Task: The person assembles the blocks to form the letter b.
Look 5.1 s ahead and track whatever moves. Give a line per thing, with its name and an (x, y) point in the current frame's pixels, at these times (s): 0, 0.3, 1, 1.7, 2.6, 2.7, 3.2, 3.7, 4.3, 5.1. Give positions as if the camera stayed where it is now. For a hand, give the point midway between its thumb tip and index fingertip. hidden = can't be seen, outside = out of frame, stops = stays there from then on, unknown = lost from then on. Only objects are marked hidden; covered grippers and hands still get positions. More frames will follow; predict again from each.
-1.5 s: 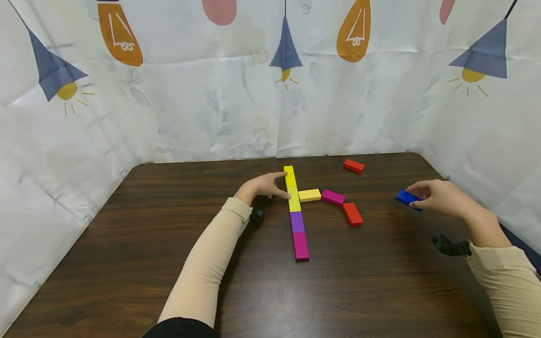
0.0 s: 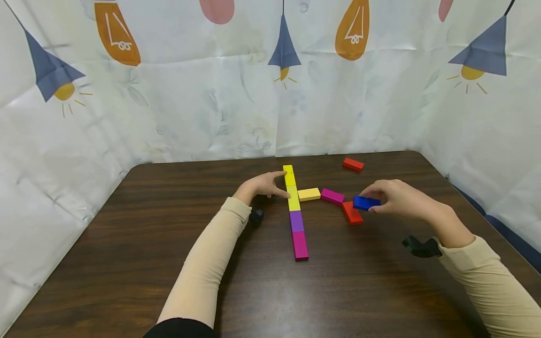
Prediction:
blue block: (367, 204) (363, 206) (354, 217) (349, 227) (348, 236) stops
right hand: (360, 206) (356, 209) (347, 220) (342, 232) (344, 240) (344, 240) (340, 240) (342, 240) (344, 240) (352, 223)

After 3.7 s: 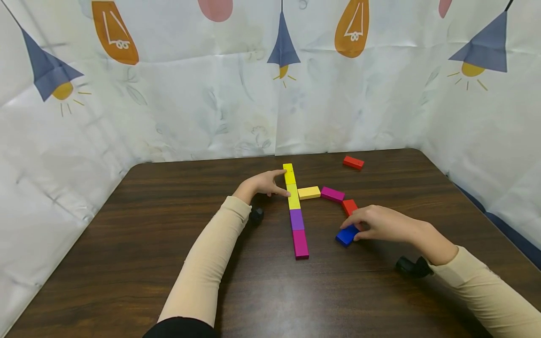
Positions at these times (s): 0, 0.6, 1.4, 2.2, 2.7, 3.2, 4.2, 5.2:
right hand: (342, 239) (344, 238) (352, 222) (364, 175) (363, 165) (357, 166) (353, 165) (358, 165)

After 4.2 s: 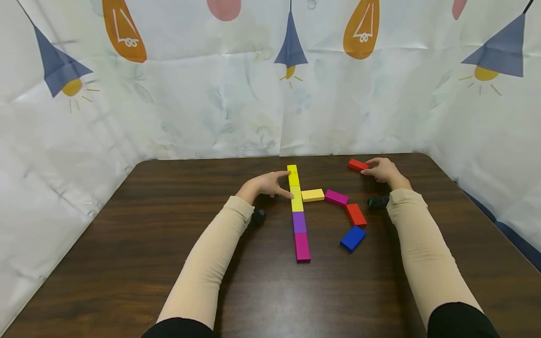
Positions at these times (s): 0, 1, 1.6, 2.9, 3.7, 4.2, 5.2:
red block: (358, 166) (365, 165) (366, 168) (354, 191) (345, 210) (337, 223) (330, 248)
right hand: (359, 168) (364, 168) (366, 170) (355, 195) (346, 213) (337, 227) (329, 248)

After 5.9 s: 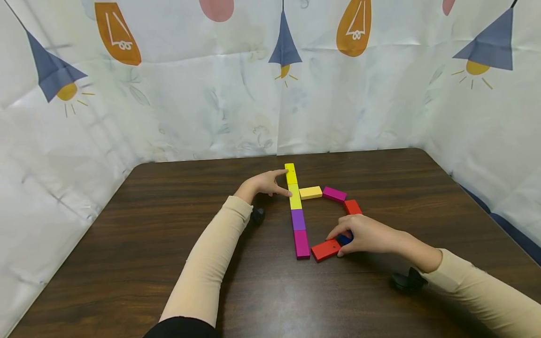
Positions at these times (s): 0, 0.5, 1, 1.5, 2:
right hand: (326, 252) (325, 252) (324, 251) (339, 238) (346, 237)

